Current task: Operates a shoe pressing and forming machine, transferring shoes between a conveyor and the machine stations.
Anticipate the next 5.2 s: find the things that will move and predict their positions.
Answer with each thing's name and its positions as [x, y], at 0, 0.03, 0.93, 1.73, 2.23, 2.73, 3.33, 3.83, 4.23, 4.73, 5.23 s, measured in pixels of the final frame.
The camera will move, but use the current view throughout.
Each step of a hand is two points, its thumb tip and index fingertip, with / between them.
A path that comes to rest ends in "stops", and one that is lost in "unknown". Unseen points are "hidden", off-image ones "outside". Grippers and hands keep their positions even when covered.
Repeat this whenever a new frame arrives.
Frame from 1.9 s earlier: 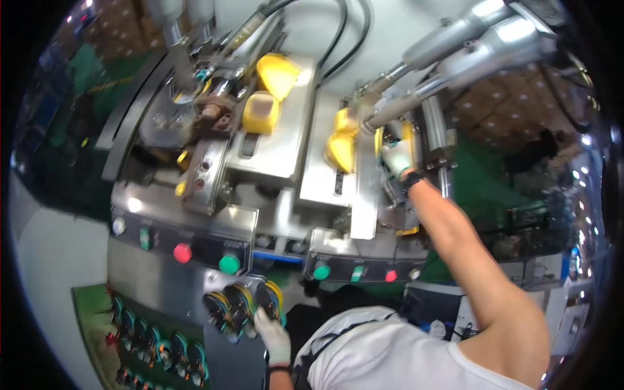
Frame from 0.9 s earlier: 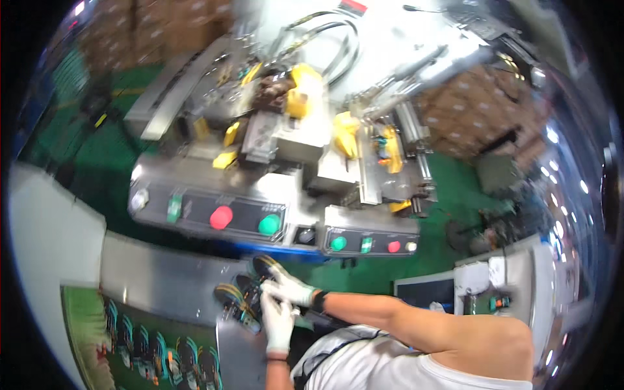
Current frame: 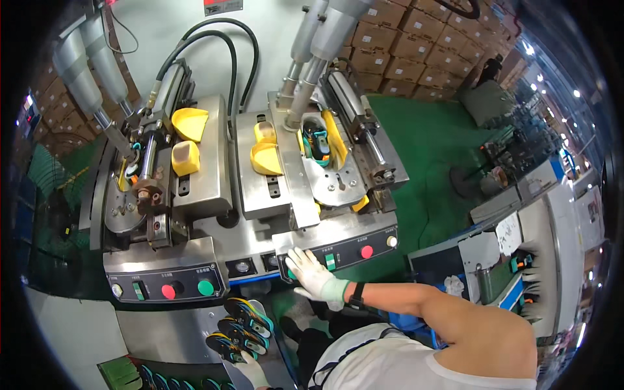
black and teal sneaker: [250, 316] [250, 316] [235, 319] [226, 325] stops
black and teal sneaker: outside outside outside outside outside outside [181, 373] [240, 239] [135, 192] [156, 170] [114, 200]
black and teal sneaker: [131, 173] [131, 173] [131, 173] [131, 173] [131, 173] [131, 173] [131, 173] [142, 162] [83, 186] [159, 324] [216, 374]
left hand: [244, 350]/[238, 355] [243, 351]/[236, 355] [246, 376]/[232, 375] outside/[228, 388] outside outside [165, 367]/[165, 338] [148, 182]/[138, 175] [95, 215]/[85, 207] outside [240, 371]/[229, 378]
right hand: [295, 289]/[287, 259] [293, 293]/[285, 264] [254, 332]/[252, 308] [236, 380]/[239, 372] outside outside [196, 365]/[191, 361] [257, 268]/[241, 236] [141, 207]/[142, 204] [151, 184]/[165, 172] [172, 290]/[154, 262]

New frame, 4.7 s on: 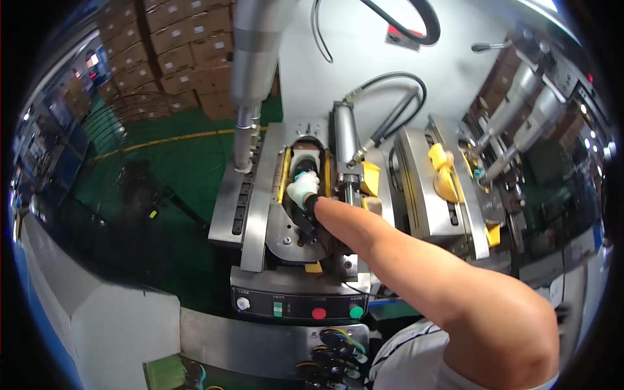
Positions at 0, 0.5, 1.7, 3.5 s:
black and teal sneaker: [305, 175] [313, 155] stops
black and teal sneaker: [305, 333] [308, 383] hidden hidden
left hand: outside [325, 385]/outside [384, 363]/[385, 362] [407, 383]/[410, 375]
right hand: [292, 187]/[309, 179] [339, 307]/[331, 278] [412, 388]/[406, 378] [393, 389]/[395, 371]

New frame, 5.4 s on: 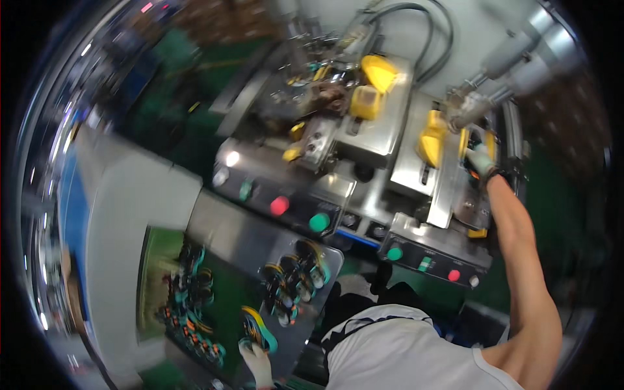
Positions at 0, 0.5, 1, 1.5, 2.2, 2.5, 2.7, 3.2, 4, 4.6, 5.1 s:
black and teal sneaker: [258, 330] [268, 317] stops
black and teal sneaker: [314, 74] [314, 74] [314, 74] [314, 74] [314, 74] [314, 74] [314, 74] [314, 74] [314, 74] [310, 91] [221, 236]
black and teal sneaker: [475, 146] [492, 142] stops
black and teal sneaker: hidden [184, 266] [195, 264] [237, 325] [402, 227] [407, 236] [393, 255] [341, 255] [397, 214] [391, 176] [318, 101]
left hand: [255, 340]/[249, 334] [245, 326]/[235, 318] [199, 273]/[194, 266] [239, 312]/[242, 296] [285, 219]/[284, 201] [259, 242]/[256, 227] [240, 278]/[234, 270] [265, 290]/[258, 281] [285, 110]/[275, 98] [282, 100]/[282, 100] [218, 266]/[211, 256]
right hand: [469, 149]/[472, 150] [388, 255]/[392, 224] [330, 296]/[332, 270] [272, 297]/[266, 298] [401, 254]/[385, 223] [411, 265]/[387, 237] [407, 286]/[382, 252] [371, 282]/[353, 264] [391, 249]/[379, 219] [374, 213]/[370, 190] [306, 101]/[310, 104]

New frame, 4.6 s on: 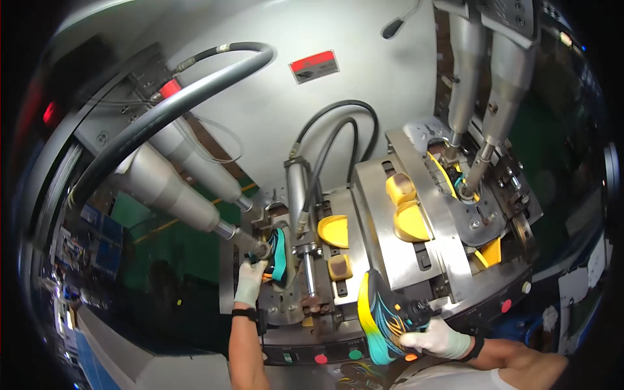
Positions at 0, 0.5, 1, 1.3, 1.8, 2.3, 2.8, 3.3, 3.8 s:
black and teal sneaker: [274, 256] outside outside outside outside outside hidden hidden hidden
black and teal sneaker: [390, 318] [284, 251] [291, 244] [252, 336] [252, 336] hidden hidden hidden hidden
left hand: [254, 267]/[253, 265] outside outside outside outside outside [548, 358]/[555, 337] [576, 317]/[581, 300] outside
right hand: [393, 344]/[379, 323] [273, 250]/[278, 250] [292, 249]/[293, 246] [285, 315]/[274, 299] outside outside unknown

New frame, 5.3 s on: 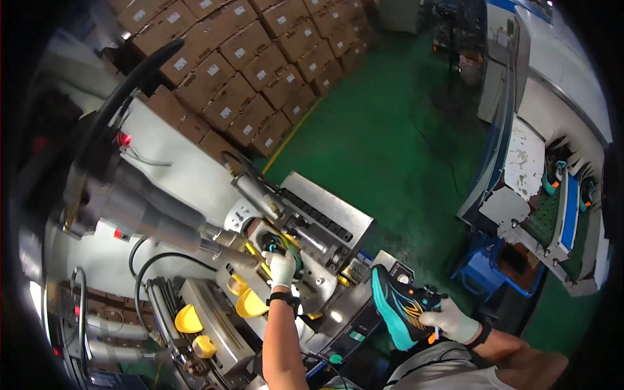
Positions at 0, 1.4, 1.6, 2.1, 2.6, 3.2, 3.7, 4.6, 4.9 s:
black and teal sneaker: [280, 251] outside stops
black and teal sneaker: [405, 307] [261, 224] stops
black and teal sneaker: outside outside outside outside outside [263, 378] [259, 387] outside [246, 382]
left hand: [284, 254]/[267, 254] outside outside outside outside outside outside outside [203, 360]/[194, 357]
right hand: [415, 322]/[404, 303] [327, 346]/[298, 337] [347, 341]/[315, 335] outside outside [290, 389]/[278, 374] outside/[276, 371] outside outside/[265, 379]

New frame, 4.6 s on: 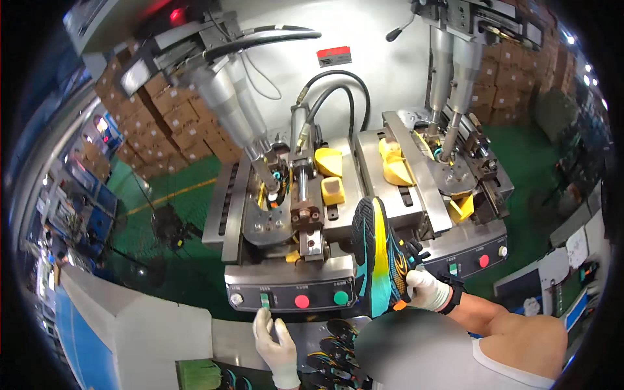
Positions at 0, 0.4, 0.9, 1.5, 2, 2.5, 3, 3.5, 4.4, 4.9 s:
black and teal sneaker: outside outside outside outside outside outside outside outside hidden [576, 306]
black and teal sneaker: [276, 182] [276, 182] [273, 198] [249, 298] [297, 374] outside outside outside [580, 302] hidden
black and teal sneaker: [383, 257] [399, 240] [389, 244] [272, 208] [281, 201] [292, 200] [249, 255] [249, 255] hidden hidden
left hand: [277, 321]/[263, 309] [275, 217]/[260, 211] [274, 211]/[264, 212] [252, 322]/[241, 313] outside outside outside outside [562, 317]/[570, 298] outside
right hand: [405, 278]/[371, 267] [408, 277]/[388, 259] [404, 283]/[392, 260] [270, 206]/[272, 206] [279, 216]/[292, 208] [293, 191]/[295, 190] [338, 304]/[322, 284] outside/[317, 389] unknown

